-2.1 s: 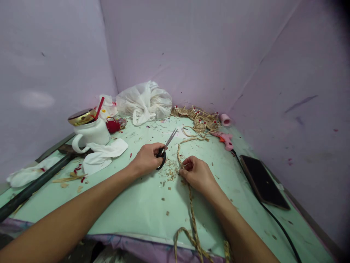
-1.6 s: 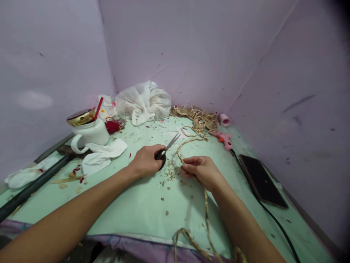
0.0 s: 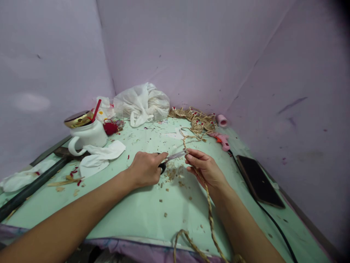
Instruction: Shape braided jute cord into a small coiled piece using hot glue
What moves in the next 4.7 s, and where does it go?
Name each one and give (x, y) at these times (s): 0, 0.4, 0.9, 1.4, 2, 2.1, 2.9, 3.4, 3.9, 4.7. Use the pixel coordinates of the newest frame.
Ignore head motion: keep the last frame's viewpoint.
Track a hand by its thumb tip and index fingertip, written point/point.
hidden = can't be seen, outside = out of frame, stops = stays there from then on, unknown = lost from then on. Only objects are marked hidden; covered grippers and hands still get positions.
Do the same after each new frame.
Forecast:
black-handled scissors: (167, 159) (166, 159) (166, 155) (165, 155) (165, 155) (165, 155) (161, 148) (166, 153) (170, 161) (169, 160)
braided jute cord: (204, 181) (204, 183) (206, 185) (206, 188) (206, 189) (206, 189) (195, 183) (176, 182) (184, 183) (187, 185)
left hand: (158, 167)/(167, 156) (156, 166)/(166, 156) (156, 164)/(167, 158) (156, 164)/(165, 149) (153, 162)/(165, 153) (153, 163)/(165, 153) (164, 159)/(163, 152) (172, 165)/(171, 158) (158, 169)/(170, 155) (156, 165)/(169, 155)
right hand: (185, 156)/(186, 151) (185, 156)/(187, 151) (185, 157)/(185, 150) (184, 160)/(182, 146) (183, 160)/(182, 145) (183, 160)/(182, 145) (180, 160)/(176, 159) (170, 170)/(176, 168) (185, 169)/(174, 163) (182, 173)/(174, 170)

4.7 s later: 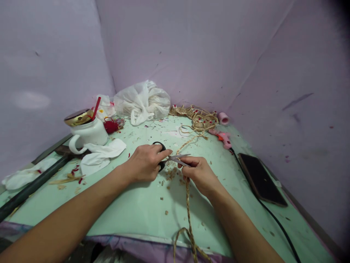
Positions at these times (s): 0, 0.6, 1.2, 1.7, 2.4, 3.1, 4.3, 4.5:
black-handled scissors: (170, 159) (168, 156) (171, 151) (172, 154) (175, 157) (171, 159) (171, 156) (166, 148)
braided jute cord: (188, 183) (189, 182) (176, 183) (175, 180) (176, 180) (184, 180) stops
left hand: (157, 163)/(170, 153) (154, 161)/(168, 155) (180, 163)/(175, 152) (180, 166)/(173, 154) (180, 170)/(174, 158) (163, 168)/(172, 151) (164, 165)/(173, 160) (170, 160)/(171, 152)
right hand: (183, 172)/(175, 169) (184, 171)/(174, 163) (170, 173)/(164, 154) (179, 159)/(176, 147) (177, 159)/(177, 154) (179, 158)/(178, 156) (177, 158)/(176, 152) (177, 159)/(179, 145)

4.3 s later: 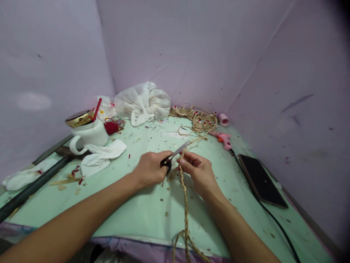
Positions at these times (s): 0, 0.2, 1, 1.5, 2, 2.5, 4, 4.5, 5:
black-handled scissors: (172, 156) (167, 149) (171, 157) (169, 157) (169, 157) (167, 156) (170, 158) (169, 154) (170, 151)
braided jute cord: (183, 181) (182, 180) (180, 181) (182, 183) (182, 184) (181, 184) (182, 183) (181, 183) (176, 184)
left hand: (165, 166)/(173, 161) (170, 161)/(172, 152) (164, 167)/(174, 154) (161, 166)/(172, 152) (160, 166)/(170, 153) (154, 165)/(169, 152) (165, 168)/(171, 161) (166, 165)/(171, 162) (175, 166)/(175, 154)
right hand: (178, 159)/(176, 152) (177, 160)/(180, 146) (175, 165)/(172, 150) (174, 165)/(172, 150) (174, 170)/(169, 154) (174, 173)/(168, 160) (174, 169)/(171, 146) (174, 170)/(172, 147) (170, 174)/(166, 152)

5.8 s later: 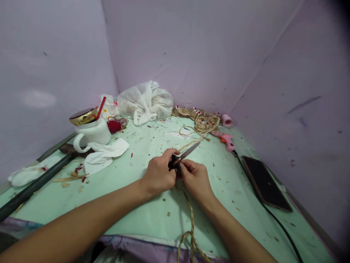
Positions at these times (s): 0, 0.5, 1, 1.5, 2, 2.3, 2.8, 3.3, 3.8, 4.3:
black-handled scissors: (180, 159) (175, 153) (171, 157) (171, 154) (170, 154) (168, 149) (173, 154) stops
braided jute cord: (182, 189) (179, 178) (194, 181) (199, 180) (201, 179) (199, 179) (175, 183) (173, 179) stops
left hand: (172, 170)/(178, 154) (174, 164)/(177, 153) (162, 165)/(173, 152) (160, 162)/(171, 151) (160, 160)/(171, 151) (164, 158)/(172, 151) (177, 165)/(177, 154) (177, 165)/(176, 153) (178, 166)/(176, 155) (182, 167)/(178, 156)
right hand: (178, 164)/(171, 161) (179, 161)/(178, 159) (187, 157)/(186, 147) (189, 154)/(185, 147) (190, 157)/(186, 145) (188, 156)/(184, 146) (169, 174)/(174, 177) (180, 162)/(180, 154) (181, 159)/(182, 156) (185, 155)/(184, 159)

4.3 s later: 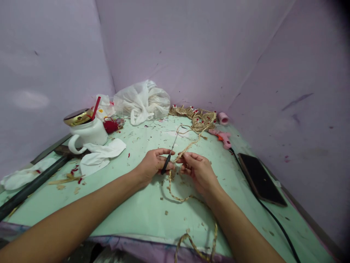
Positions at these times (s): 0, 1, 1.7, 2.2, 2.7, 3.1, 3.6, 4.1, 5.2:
black-handled scissors: (170, 154) (171, 156) (174, 160) (172, 160) (173, 162) (174, 164) (165, 151) (157, 143) (147, 135)
braided jute cord: (170, 179) (170, 180) (168, 185) (167, 185) (166, 185) (166, 185) (181, 179) (172, 179) (170, 174)
left hand: (178, 166)/(175, 155) (179, 168)/(176, 156) (180, 173)/(177, 160) (176, 173)/(175, 160) (175, 173)/(175, 162) (176, 176)/(176, 165) (176, 161)/(169, 151) (167, 151)/(161, 140) (157, 143)/(150, 135)
right hand: (181, 154)/(181, 158) (183, 153)/(185, 157) (182, 157)/(184, 155) (179, 161)/(180, 160) (188, 152)/(189, 147) (190, 149)/(193, 147) (174, 168)/(173, 163) (168, 174)/(163, 172) (167, 173)/(167, 168)

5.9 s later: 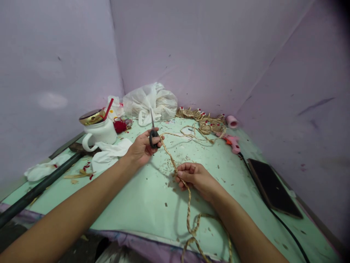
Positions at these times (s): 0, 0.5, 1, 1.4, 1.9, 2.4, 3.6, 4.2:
black-handled scissors: (153, 131) (153, 133) (152, 132) (157, 135) (167, 146) (169, 145) (167, 148) (161, 142)
braided jute cord: (177, 172) (175, 176) (175, 178) (183, 173) (183, 174) (178, 172) (177, 163) (170, 165)
left hand: (161, 140)/(159, 130) (163, 140)/(156, 131) (161, 139)/(154, 131) (167, 145)/(159, 135) (177, 154)/(170, 144) (176, 157)/(170, 145) (175, 151)/(170, 149) (168, 148)/(161, 141)
right hand: (175, 173)/(178, 173) (177, 186)/(175, 174) (178, 193)/(173, 174) (174, 182)/(170, 167) (177, 165)/(177, 173) (174, 171)/(174, 177) (177, 161)/(169, 158) (172, 166)/(163, 168)

